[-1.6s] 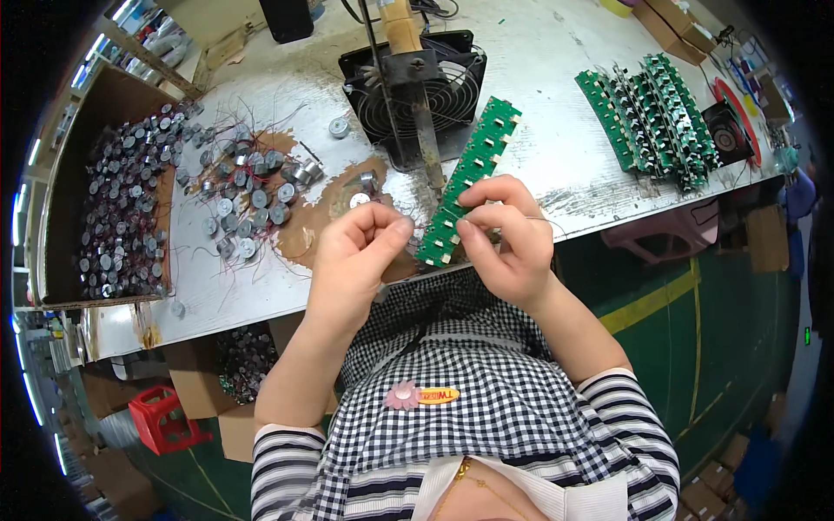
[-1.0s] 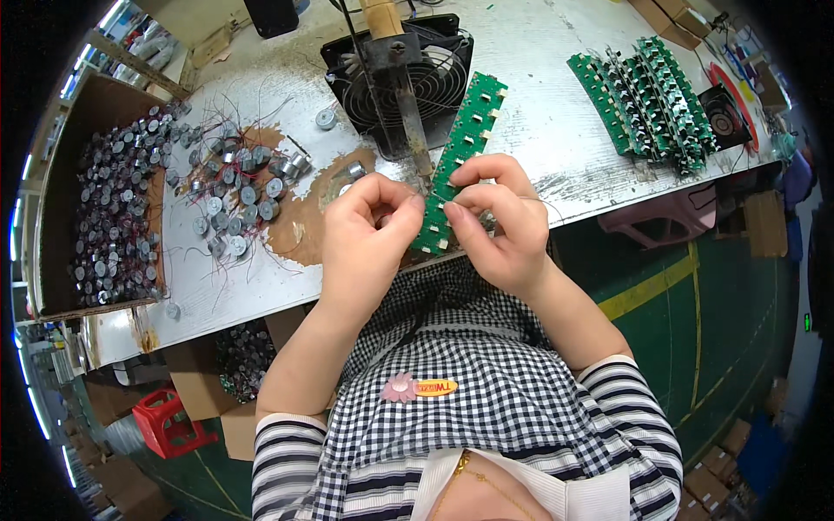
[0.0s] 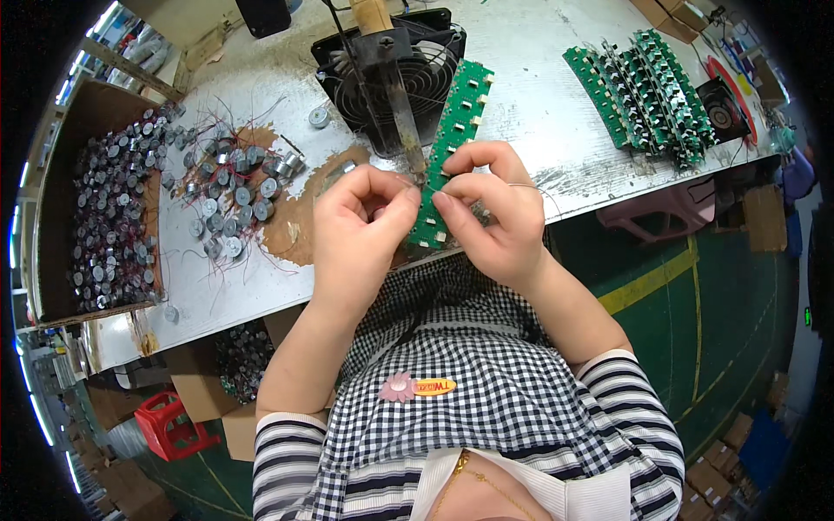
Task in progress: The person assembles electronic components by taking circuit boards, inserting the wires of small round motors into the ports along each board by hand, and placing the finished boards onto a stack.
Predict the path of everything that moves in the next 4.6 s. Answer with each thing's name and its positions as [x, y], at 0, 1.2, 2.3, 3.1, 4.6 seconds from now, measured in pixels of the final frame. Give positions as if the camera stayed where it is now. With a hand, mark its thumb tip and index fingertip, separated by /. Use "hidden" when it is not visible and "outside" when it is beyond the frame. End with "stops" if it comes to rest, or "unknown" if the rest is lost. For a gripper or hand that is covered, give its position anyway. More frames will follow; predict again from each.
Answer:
long green circuit board strip: [450, 151] [448, 168] [448, 157] [459, 180] [449, 188]
left hand: [414, 193]/[408, 198] [412, 202]/[409, 207] [417, 201]/[410, 208] [327, 147]/[310, 128] [286, 174]/[287, 165]
right hand: [443, 201]/[453, 194] [450, 210]/[458, 202] [443, 201]/[453, 196] [472, 187]/[477, 189] [467, 188]/[474, 190]

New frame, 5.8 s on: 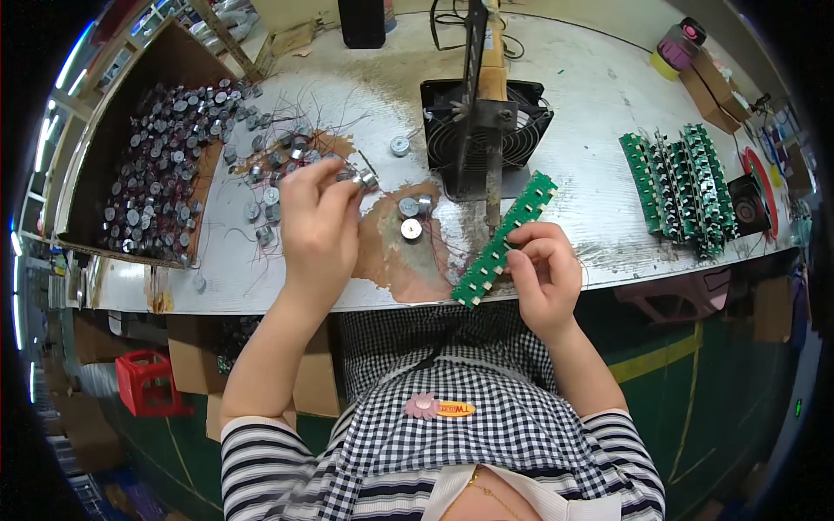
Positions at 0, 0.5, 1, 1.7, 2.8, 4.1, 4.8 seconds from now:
small round wired motor: [347, 176] [403, 302] hidden hidden hidden [389, 225] hidden
left hand: [349, 188]/[352, 181] [430, 236]/[428, 247] [462, 235]/[461, 235] [474, 235]/[473, 242] [477, 238]/[472, 244] [327, 138]/[331, 123] [434, 232]/[435, 229]
right hand: [511, 251]/[520, 252] [497, 258]/[508, 254] [504, 259]/[511, 254] [505, 259]/[515, 257] [502, 246]/[513, 243] [524, 237]/[525, 238] [502, 254]/[512, 253]

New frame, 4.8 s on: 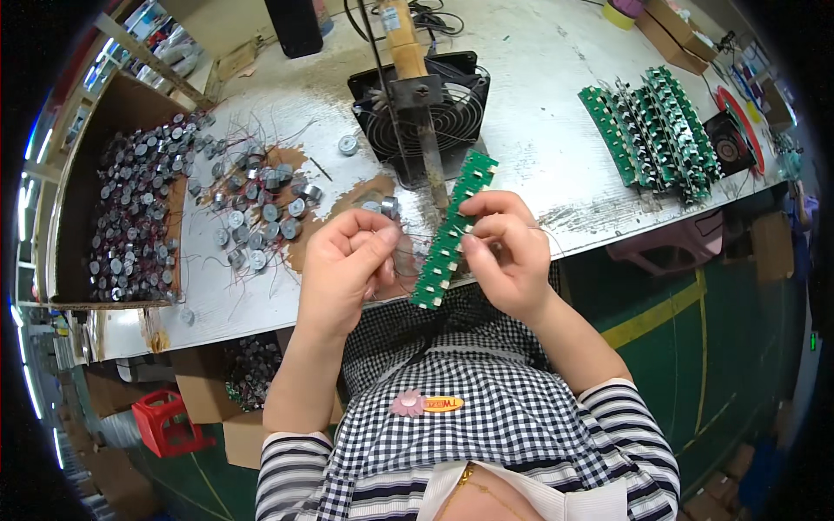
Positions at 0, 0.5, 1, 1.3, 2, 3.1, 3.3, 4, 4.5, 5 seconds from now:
long green circuit board strip: [452, 231] [453, 238] [454, 232] [456, 240] [456, 239] [471, 253] [462, 257] [462, 257] [454, 249] [452, 255]
small round wired motor: [348, 145] [348, 145] [348, 145] [348, 145] [348, 145] [348, 145] [348, 145] [354, 230] [366, 317] hidden
left hand: [390, 230]/[392, 226] [424, 235]/[417, 238] [432, 226]/[425, 232] [432, 235]/[427, 240] [433, 226]/[423, 234] [414, 377]/[393, 363] [371, 293]/[348, 260] [324, 135]/[325, 130] [383, 252]/[384, 252] [418, 242]/[418, 242]
right hand: [466, 240]/[475, 237] [467, 246]/[478, 244] [462, 236]/[470, 234] [466, 248]/[474, 241] [466, 241]/[471, 236] [500, 213]/[502, 215] [493, 217]/[495, 219] [489, 221]/[493, 221] [474, 224]/[480, 224] [467, 247]/[475, 244]

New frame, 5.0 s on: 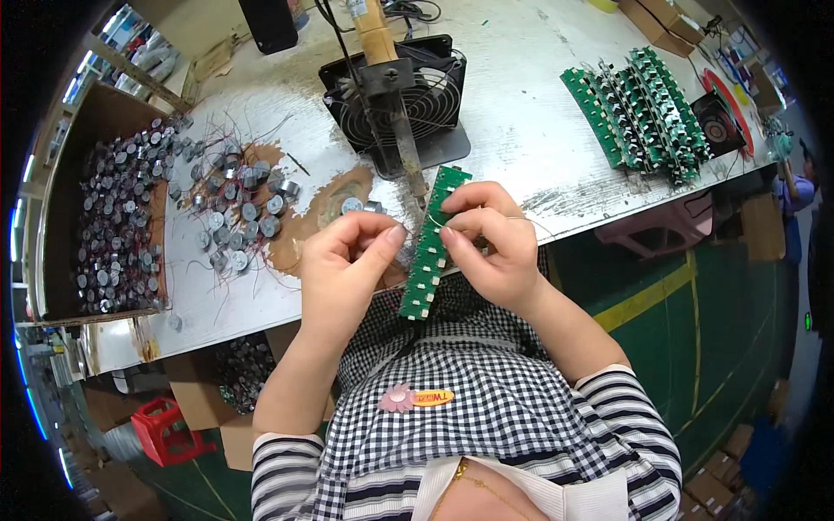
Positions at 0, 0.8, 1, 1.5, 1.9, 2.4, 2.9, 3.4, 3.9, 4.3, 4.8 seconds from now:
long green circuit board strip: [433, 244] [430, 235] [432, 240] [428, 247] [431, 252] [429, 252] [433, 262] [429, 266] [422, 263] stops
left hand: [396, 232]/[397, 231] [411, 208]/[407, 217] [412, 215]/[409, 222] [409, 223]/[407, 223] [416, 227]/[410, 226] [419, 222]/[409, 224] [283, 143]/[270, 142] [231, 111]/[229, 113] [367, 236]/[370, 226] [398, 233]/[400, 235] [415, 227]/[411, 231]
right hand: [448, 234]/[456, 230] [446, 221]/[453, 216] [444, 227]/[453, 225] [444, 232]/[451, 227] [444, 230]/[451, 226] [441, 232]/[448, 226] [468, 207]/[475, 209] [455, 208]/[460, 209] [448, 220]/[451, 217] [448, 234]/[455, 228] [445, 232]/[451, 227]

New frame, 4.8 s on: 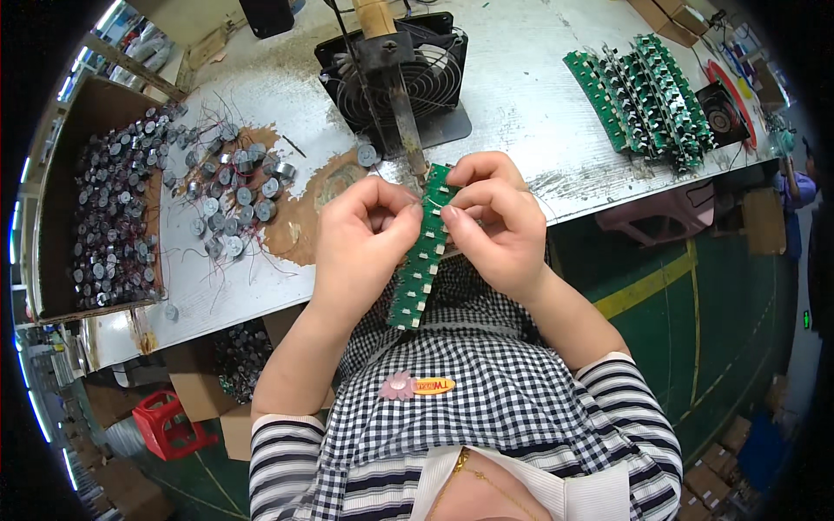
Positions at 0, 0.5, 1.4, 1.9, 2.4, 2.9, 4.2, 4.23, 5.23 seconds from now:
left hand: [417, 207]/[412, 212] [419, 206]/[416, 210] [417, 204]/[412, 209] [229, 128]/[217, 132] [220, 104]/[227, 105] [101, 167]/[122, 148] [280, 213]/[278, 198] [282, 219]/[282, 201] [381, 223]/[387, 224]
right hand: [447, 212]/[454, 207] [451, 210]/[460, 204] [449, 211]/[457, 207] [464, 195]/[470, 193] [462, 198]/[470, 195] [466, 197]/[475, 198] [465, 200]/[476, 205] [465, 200]/[476, 204] [441, 221]/[456, 216]

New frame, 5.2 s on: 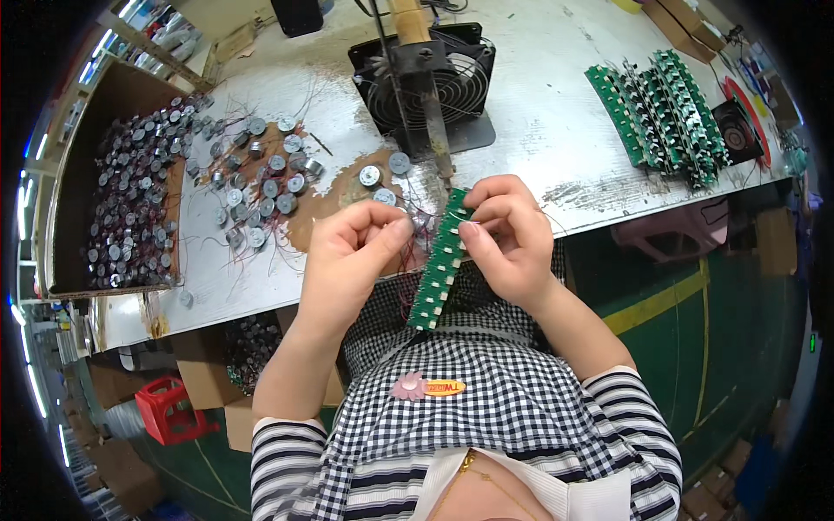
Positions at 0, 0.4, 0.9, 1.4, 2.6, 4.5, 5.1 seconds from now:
long green circuit board strip: [440, 260] [440, 262] [439, 261] [439, 266] [424, 256] [324, 260] [293, 229]
left hand: [405, 224]/[411, 225] [432, 208]/[431, 215] [431, 200]/[429, 209] [438, 207]/[435, 213] [369, 341]/[360, 302] [289, 254]/[313, 239] [285, 243]/[304, 229]
right hand: [463, 225]/[478, 221] [467, 224]/[475, 220] [464, 216]/[472, 215] [467, 217]/[477, 214] [475, 212]/[485, 208] [314, 289]/[321, 283] [317, 260]/[343, 264]

